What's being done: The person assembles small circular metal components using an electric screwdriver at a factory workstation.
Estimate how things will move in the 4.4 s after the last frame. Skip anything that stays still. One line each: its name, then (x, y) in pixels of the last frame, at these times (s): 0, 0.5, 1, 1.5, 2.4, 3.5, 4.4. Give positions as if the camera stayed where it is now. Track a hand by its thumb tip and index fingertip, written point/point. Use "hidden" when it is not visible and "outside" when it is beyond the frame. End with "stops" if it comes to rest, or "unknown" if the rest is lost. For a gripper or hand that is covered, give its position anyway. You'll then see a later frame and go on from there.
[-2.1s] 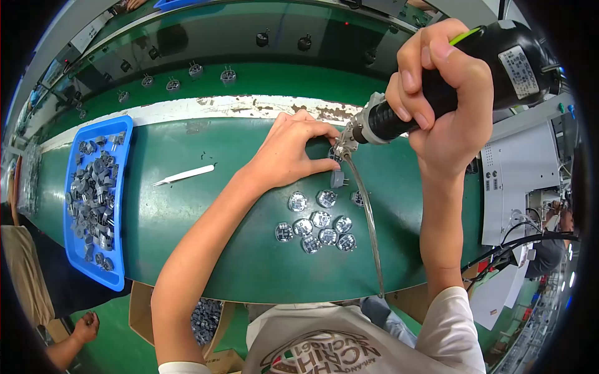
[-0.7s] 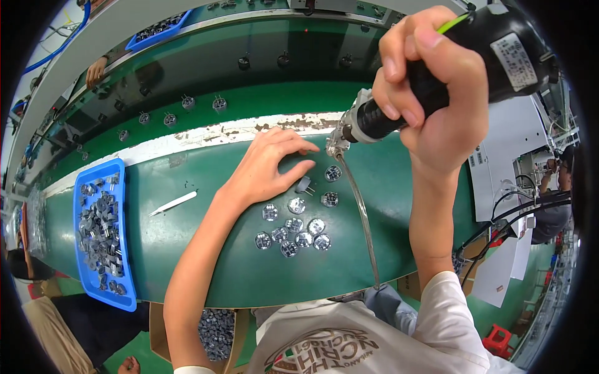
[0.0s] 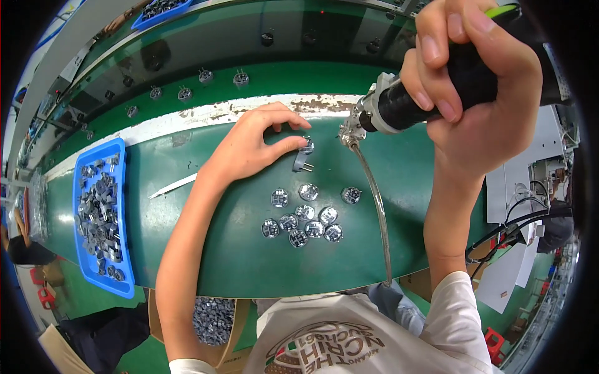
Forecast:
black electric screwdriver: (454, 79) (380, 84) (376, 83) (466, 110) (401, 78) (360, 70) (383, 80)
round metal plug component: (306, 146) (312, 149) (314, 149) (302, 163) (310, 179) stops
gray two-pin plug component: (300, 163) (300, 163) (300, 163) (293, 184) (288, 198) stops
left hand: (302, 144)/(304, 130) (306, 155)/(308, 142) (308, 154)/(309, 141) (300, 157)/(301, 149) (313, 162)/(312, 140) (314, 164)/(308, 143) (316, 165)/(294, 140)
right hand: (474, 1)/(449, 30) outside/(382, 34) (382, 19)/(370, 44) (526, 60)/(501, 72) (439, 16)/(400, 42) outside/(350, 30) outside/(379, 30)

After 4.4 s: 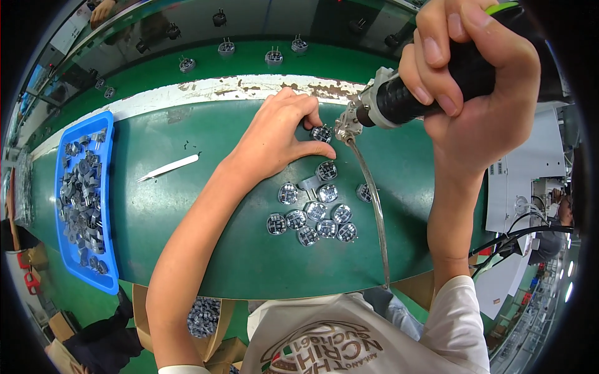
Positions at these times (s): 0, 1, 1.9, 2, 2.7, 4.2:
black electric screwdriver: (454, 77) (431, 46) (492, 78) (488, 77) (446, 77) (438, 66)
round metal plug component: (321, 135) (318, 136) (325, 166) stops
left hand: (328, 155)/(307, 125) (325, 157)/(305, 129) (324, 145)/(326, 116) (323, 147)/(325, 118) (321, 149)/(324, 120) (330, 153)/(307, 122)
right hand: (489, 2)/(459, 26) outside unknown

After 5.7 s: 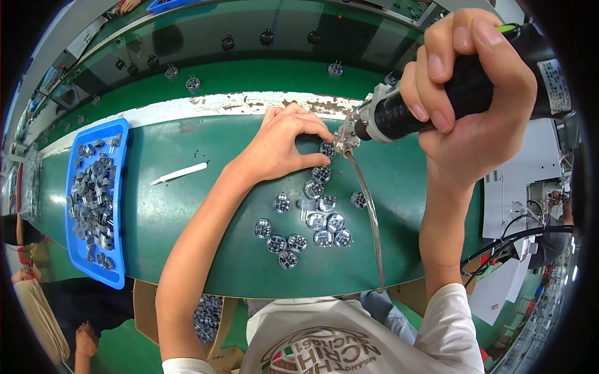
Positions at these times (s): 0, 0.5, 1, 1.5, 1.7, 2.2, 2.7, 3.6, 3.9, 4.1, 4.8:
black electric screwdriver: (454, 93) (421, 85) (403, 65) (445, 101) (426, 83) (420, 80) (422, 77) (482, 102) (469, 110) (438, 97) (405, 65)
round metal plug component: (328, 150) (328, 149) (327, 150) (322, 145) (318, 146) (318, 146) (317, 147) (309, 192) stops
left hand: (321, 166)/(324, 139) (320, 165)/(322, 138) (324, 163)/(322, 141) (323, 164)/(306, 139) (325, 165)/(306, 138) (325, 163)/(305, 138) (324, 164)/(305, 140) (308, 167)/(315, 146) (327, 169)/(316, 143) (323, 169)/(312, 145) (324, 167)/(312, 145)
right hand: (516, 62)/(470, 52) (442, 11)/(406, 25) outside/(374, 11) (493, 54)/(442, 36) outside/(421, 34) outside/(413, 31) outside/(418, 20) unknown

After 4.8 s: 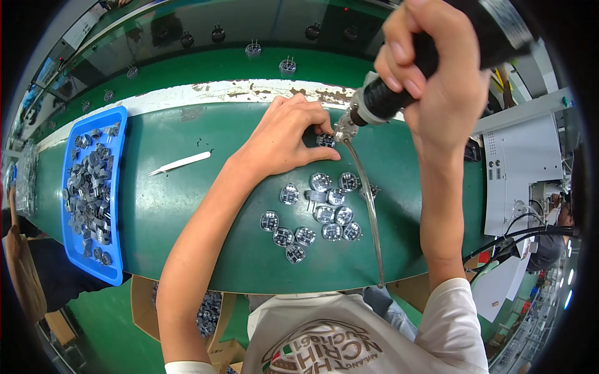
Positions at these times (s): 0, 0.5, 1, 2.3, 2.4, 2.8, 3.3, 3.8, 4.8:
black electric screwdriver: (431, 58) (505, 102) (501, 67) (420, 51) (428, 53) (481, 98) (450, 69) (430, 49) (515, 73)
round metal plug component: (326, 140) (294, 193) stops
round metal plug component: (287, 65) (287, 65) (335, 114) (331, 131) (330, 131) (325, 137) (326, 137) (326, 138) (330, 168)
left hand: (332, 158)/(320, 136) (312, 114)/(305, 89) (333, 125)/(331, 105) (334, 156)/(323, 131) (335, 157)/(319, 131) (333, 154)/(311, 128) (331, 152)/(311, 129) (335, 154)/(310, 130) (280, 46)/(265, 36)
right hand: outside/(398, 3) (509, 17)/(475, 14) (498, 19)/(456, 15) outside/(394, 16) outside/(397, 20) (520, 49)/(485, 34) outside/(410, 34) outside/(391, 22) (496, 19)/(475, 35)

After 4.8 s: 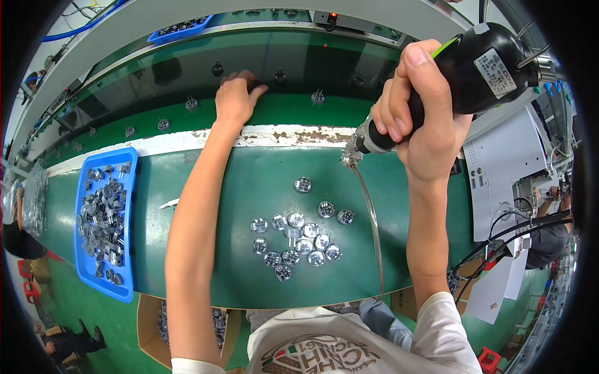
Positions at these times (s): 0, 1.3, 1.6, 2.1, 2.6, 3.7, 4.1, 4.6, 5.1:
black electric screwdriver: (440, 89) (379, 102) (414, 110) (447, 117) (418, 113) (363, 95) (388, 105) (374, 103) (358, 96)
round metal plug component: hidden (318, 167) (318, 168) (316, 169) (313, 169) (314, 169) (307, 168) stops
left hand: (265, 89)/(252, 81) (315, 181)/(310, 161) (317, 181)/(316, 158) (292, 160)/(293, 147) (315, 182)/(310, 164) (314, 180)/(304, 162) (314, 182)/(297, 163) (316, 182)/(291, 164) (317, 183)/(291, 166)
right hand: (415, 46)/(400, 68) (361, 56)/(351, 88) (444, 52)/(409, 61) (495, 65)/(461, 76) (448, 58)/(413, 62) (336, 39)/(336, 73) (396, 24)/(372, 48) (360, 41)/(351, 63) (333, 39)/(333, 75)

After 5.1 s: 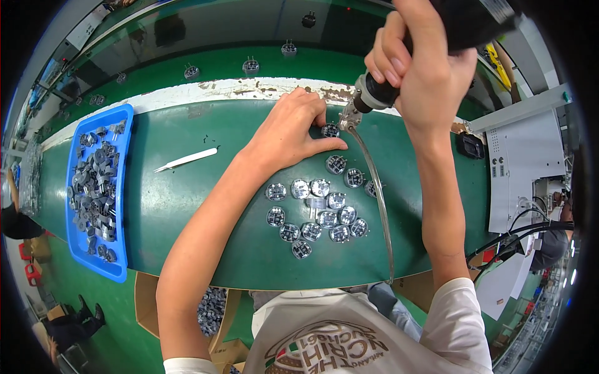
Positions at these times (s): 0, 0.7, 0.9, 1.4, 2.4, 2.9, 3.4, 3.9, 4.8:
black electric screwdriver: (421, 47) (507, 82) (501, 65) (470, 59) (434, 50) (472, 57) (450, 50) (453, 54) (503, 82)
round metal plug component: (330, 131) (343, 162) stops
round metal plug component: (250, 65) (264, 63) (266, 63) (367, 125) (354, 128) (373, 128) (364, 127) (349, 129) (357, 145)
left hand: (340, 148)/(311, 127) (307, 96)/(275, 79) (276, 71)/(252, 65) (342, 144)/(334, 123) (343, 142)/(332, 116) (342, 140)/(324, 119) (342, 139)/(322, 119) (341, 137)/(325, 119) (332, 146)/(327, 120)

